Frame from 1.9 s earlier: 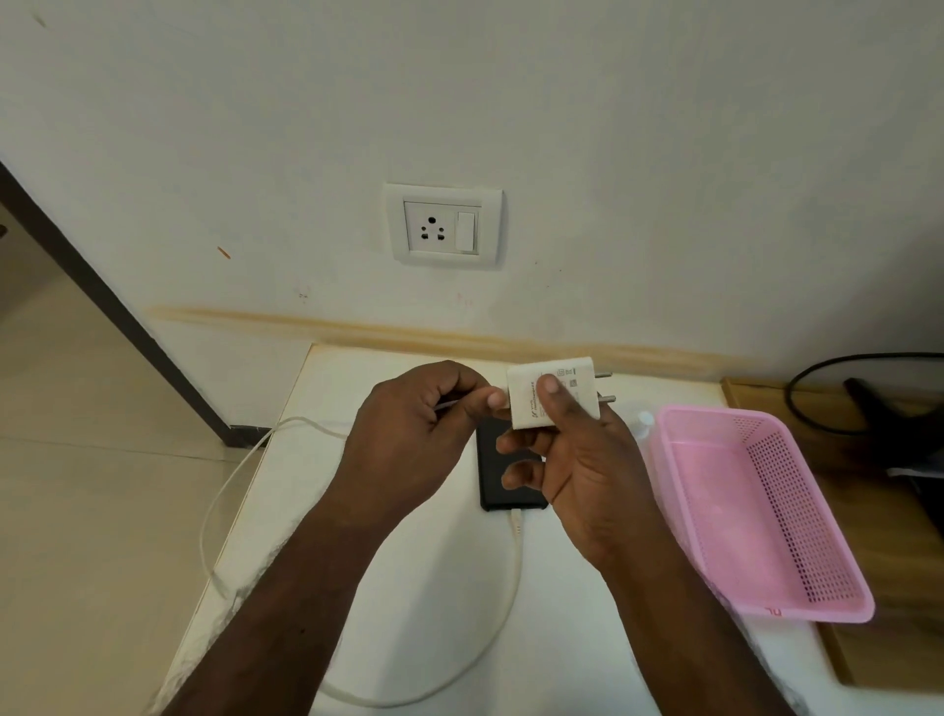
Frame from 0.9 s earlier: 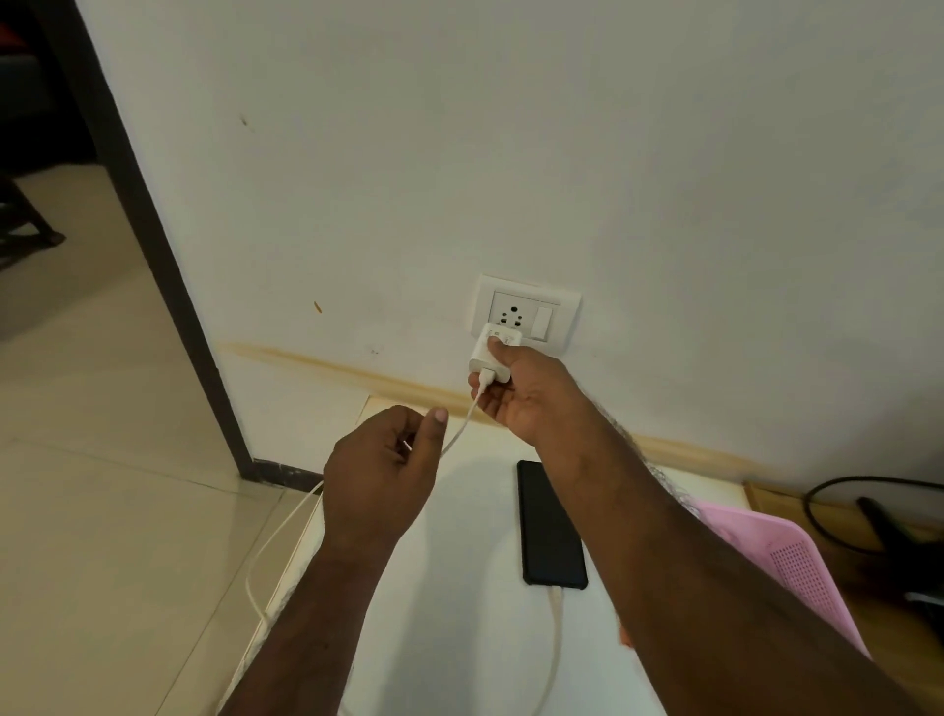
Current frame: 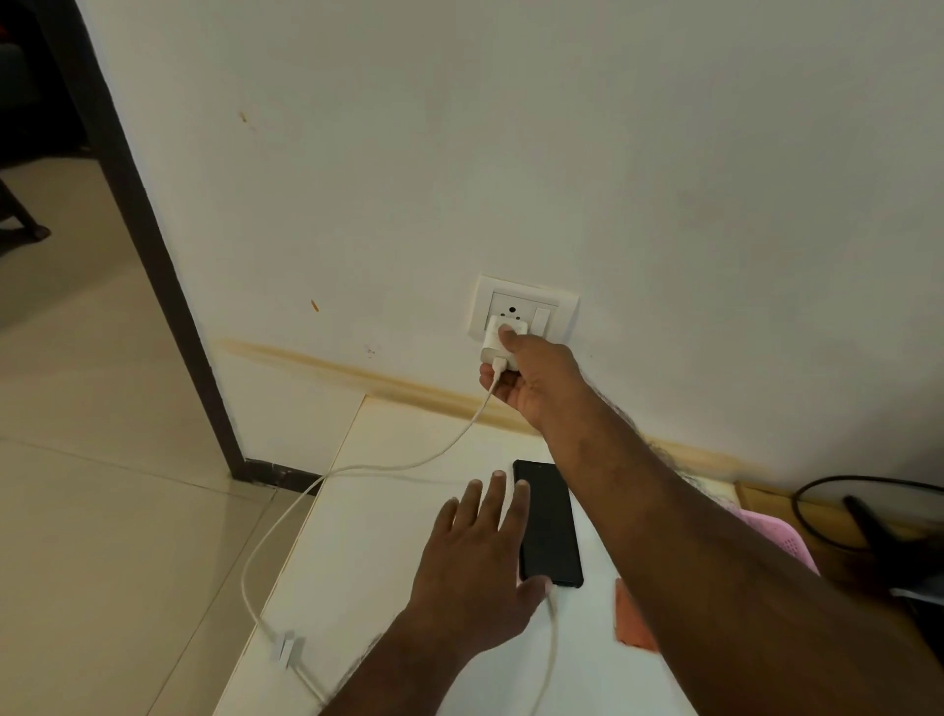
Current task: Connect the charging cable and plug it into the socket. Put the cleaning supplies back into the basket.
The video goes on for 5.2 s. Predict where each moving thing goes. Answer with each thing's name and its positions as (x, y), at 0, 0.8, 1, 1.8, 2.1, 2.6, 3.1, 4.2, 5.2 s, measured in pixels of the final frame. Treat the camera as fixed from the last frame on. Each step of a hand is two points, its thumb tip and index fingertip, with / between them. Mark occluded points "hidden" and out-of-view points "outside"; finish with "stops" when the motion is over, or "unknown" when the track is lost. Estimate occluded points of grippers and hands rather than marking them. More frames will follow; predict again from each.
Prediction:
white charging cable: (255, 548) (258, 546) (261, 544) (304, 508) stops
spray bottle of blue liquid: (631, 559) (631, 559) (631, 559) (631, 559) (631, 559) (631, 559) (631, 559) (661, 546) (719, 528)
pink plastic basket: (776, 540) (776, 540) (776, 540) (776, 540) (776, 540) (776, 540) (776, 540) (762, 610) (746, 611)
left hand: (553, 569)/(525, 474) (539, 572)/(505, 488) (518, 609)/(485, 529) (503, 645)/(489, 539) (503, 644)/(489, 539) (501, 646)/(489, 540) (502, 647)/(485, 538) (671, 559)/(640, 518) (731, 540)/(691, 502)
right hand: (493, 337)/(498, 347) (494, 334)/(500, 341) (494, 334)/(498, 340) (535, 400)/(545, 340) (531, 402)/(546, 333) (531, 413)/(542, 335) (678, 517)/(679, 520) (833, 642)/(838, 623) (810, 641)/(824, 625)

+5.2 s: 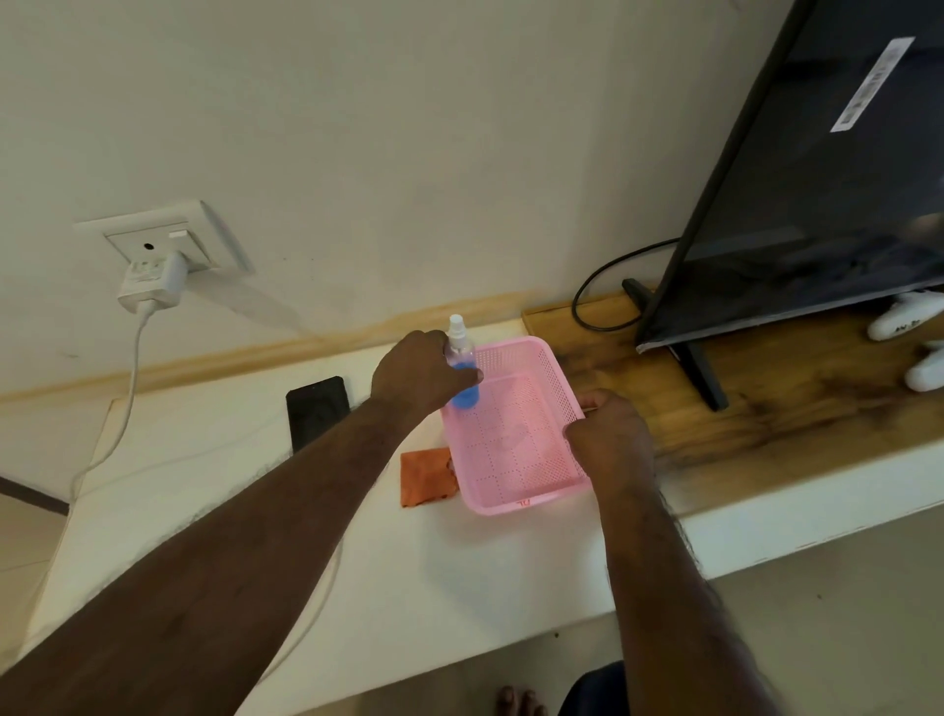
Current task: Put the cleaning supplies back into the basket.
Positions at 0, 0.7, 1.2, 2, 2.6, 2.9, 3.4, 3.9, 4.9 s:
orange cleaning cloth: (428, 477) (434, 476) (420, 425) (514, 390) (506, 400) (501, 391) (504, 390) stops
pink plastic basket: (513, 425) (509, 432) (509, 432) (509, 432) (509, 432) (509, 432) (509, 432) (517, 422) (500, 357)
left hand: (482, 371)/(448, 353) (420, 455)/(407, 450) (420, 411)/(390, 406) (488, 487)/(468, 424) (496, 506)/(469, 415) (496, 506)/(474, 419) (496, 510)/(476, 420) (471, 435)/(456, 428) (449, 375)/(454, 375)
right hand: (562, 425)/(575, 406) (487, 398)/(502, 383) (464, 384)/(471, 375) (507, 379)/(527, 382) (501, 388)/(531, 381) (498, 376)/(528, 379) (504, 377)/(525, 371) (575, 433)/(586, 421) (554, 369)/(563, 358)

